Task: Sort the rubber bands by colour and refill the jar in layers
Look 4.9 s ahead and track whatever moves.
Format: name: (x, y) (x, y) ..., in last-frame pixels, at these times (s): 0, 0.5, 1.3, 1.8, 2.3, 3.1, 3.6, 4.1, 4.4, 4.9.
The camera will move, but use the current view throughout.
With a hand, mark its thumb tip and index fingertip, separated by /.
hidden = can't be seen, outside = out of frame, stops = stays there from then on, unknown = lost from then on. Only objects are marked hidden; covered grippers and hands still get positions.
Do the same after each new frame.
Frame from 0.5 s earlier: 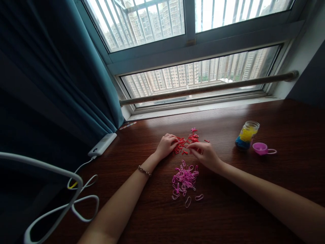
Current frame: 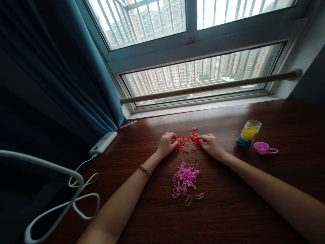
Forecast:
left hand: (178, 141)/(177, 141) (176, 141)/(176, 141) (176, 139)/(176, 140) (175, 140)/(175, 140) (174, 138)/(175, 137) (191, 164)/(190, 163) (189, 150)/(192, 140) (183, 143)/(185, 144) (182, 142)/(181, 142) (182, 143)/(183, 142)
right hand: (200, 141)/(196, 139) (199, 143)/(199, 145) (199, 144)/(199, 145) (200, 142)/(199, 144) (199, 140)/(197, 141) (197, 141)/(197, 132) (194, 146)/(189, 143) (200, 138)/(198, 137) stops

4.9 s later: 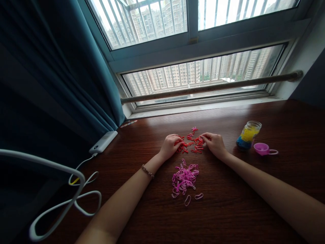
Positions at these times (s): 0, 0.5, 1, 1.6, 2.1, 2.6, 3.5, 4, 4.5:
small clump of pink rubber bands: (194, 129) (194, 129) (194, 129) (194, 129) (194, 129) (193, 130) (186, 140) (191, 162) (188, 168)
left hand: (182, 143)/(183, 142) (181, 140)/(182, 140) (180, 140)/(178, 139) (180, 139)/(178, 138) (189, 152)/(190, 152) (182, 141)/(184, 141) (184, 141)/(184, 140) (191, 161)/(193, 161) (186, 169)/(188, 168)
right hand: (201, 136)/(200, 139) (201, 137)/(200, 139) (197, 141)/(195, 140) (191, 148)/(191, 145) (196, 140)/(194, 141) (194, 132)/(192, 128) (189, 141)/(188, 141) (198, 135)/(194, 134) (195, 138)/(190, 138)

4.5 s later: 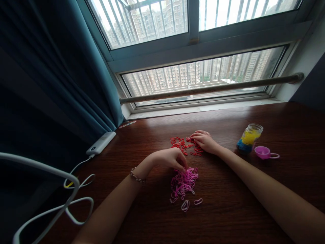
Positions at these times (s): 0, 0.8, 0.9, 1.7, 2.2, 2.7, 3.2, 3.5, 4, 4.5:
pile of red rubber bands: (185, 145) (183, 146) (182, 146) (183, 146) (179, 147) (187, 148) (185, 148) (182, 148) (181, 150) (178, 150)
left hand: (185, 173)/(188, 172) (170, 139)/(173, 138) (167, 139)/(171, 138) (180, 146)/(180, 140) (170, 133)/(173, 131) (178, 142)/(179, 136) (183, 149)/(185, 143) (178, 143)/(179, 143) (175, 139)/(176, 139) (173, 140)/(172, 139)
right hand: (194, 140)/(190, 140) (192, 141)/(190, 142) (193, 142)/(191, 144) (191, 157)/(187, 157) (190, 150)/(186, 145) (200, 135)/(198, 135) (190, 146)/(189, 148) (190, 149)/(191, 151) (186, 147)/(186, 144) (184, 152)/(182, 148)

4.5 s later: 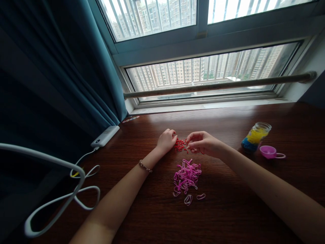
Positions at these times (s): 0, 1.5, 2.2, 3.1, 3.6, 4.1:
pile of red rubber bands: (183, 145) (192, 143) (193, 143) (191, 142) stops
left hand: (177, 136)/(176, 135) (185, 140)/(185, 135) (187, 141)/(187, 139) (184, 139)/(181, 137) (182, 135)/(183, 130) (183, 139)/(188, 133)
right hand: (189, 147)/(187, 143) (202, 134)/(199, 130) (244, 118)/(240, 114) (209, 142)/(209, 133) (199, 137)/(194, 135) (199, 136)/(194, 133)

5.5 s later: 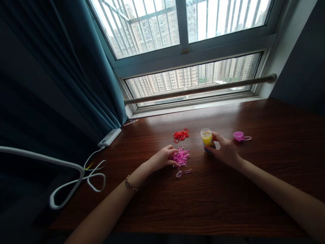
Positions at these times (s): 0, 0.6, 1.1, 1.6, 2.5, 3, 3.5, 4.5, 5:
clear plastic jar of rubber bands: (207, 140) (204, 149) (201, 154) (202, 154) (203, 151) (202, 151) (199, 151) (172, 143) (171, 139)
pile of pink rubber bands: (181, 157) (186, 152) (186, 153) (186, 153) (185, 152) (185, 152) (181, 154) stops
left hand: (179, 166)/(181, 153) (183, 149)/(184, 148) (188, 152)/(189, 149) (187, 149)/(187, 146) (189, 147)/(188, 143) (188, 147)/(188, 141) (193, 154)/(194, 138) (181, 149)/(179, 140) (178, 146)/(176, 135)
right hand: (207, 146)/(209, 133) (205, 156)/(199, 142) (203, 162)/(196, 151) (201, 162)/(196, 152) (201, 159)/(198, 149) (201, 159)/(197, 149) (201, 157)/(195, 146) (180, 150)/(174, 134) (186, 137)/(182, 126)

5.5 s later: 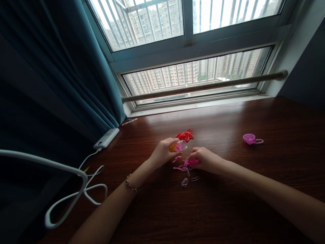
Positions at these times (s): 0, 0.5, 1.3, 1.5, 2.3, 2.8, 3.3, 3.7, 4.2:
clear plastic jar of rubber bands: (176, 146) (178, 152) (180, 153) (180, 155) (182, 150) (182, 149) (182, 153) (180, 145) (205, 142)
pile of pink rubber bands: (191, 163) (191, 153) (187, 153) (188, 152) (187, 149) (185, 148) (182, 154) (178, 142) (203, 138)
left hand: (182, 154)/(182, 141) (182, 160)/(184, 149) (188, 160)/(187, 150) (188, 161)/(188, 149) (188, 156)/(186, 143) (188, 155)/(184, 142) (191, 159)/(188, 147) (183, 148)/(180, 136) (181, 189)/(182, 162)
right hand: (192, 166)/(189, 166) (192, 152)/(190, 153) (191, 150)/(189, 150) (192, 151)/(193, 149) (191, 147)/(193, 135) (192, 149)/(188, 143) (188, 157)/(185, 135) (187, 158)/(189, 132) (206, 154)/(205, 140)

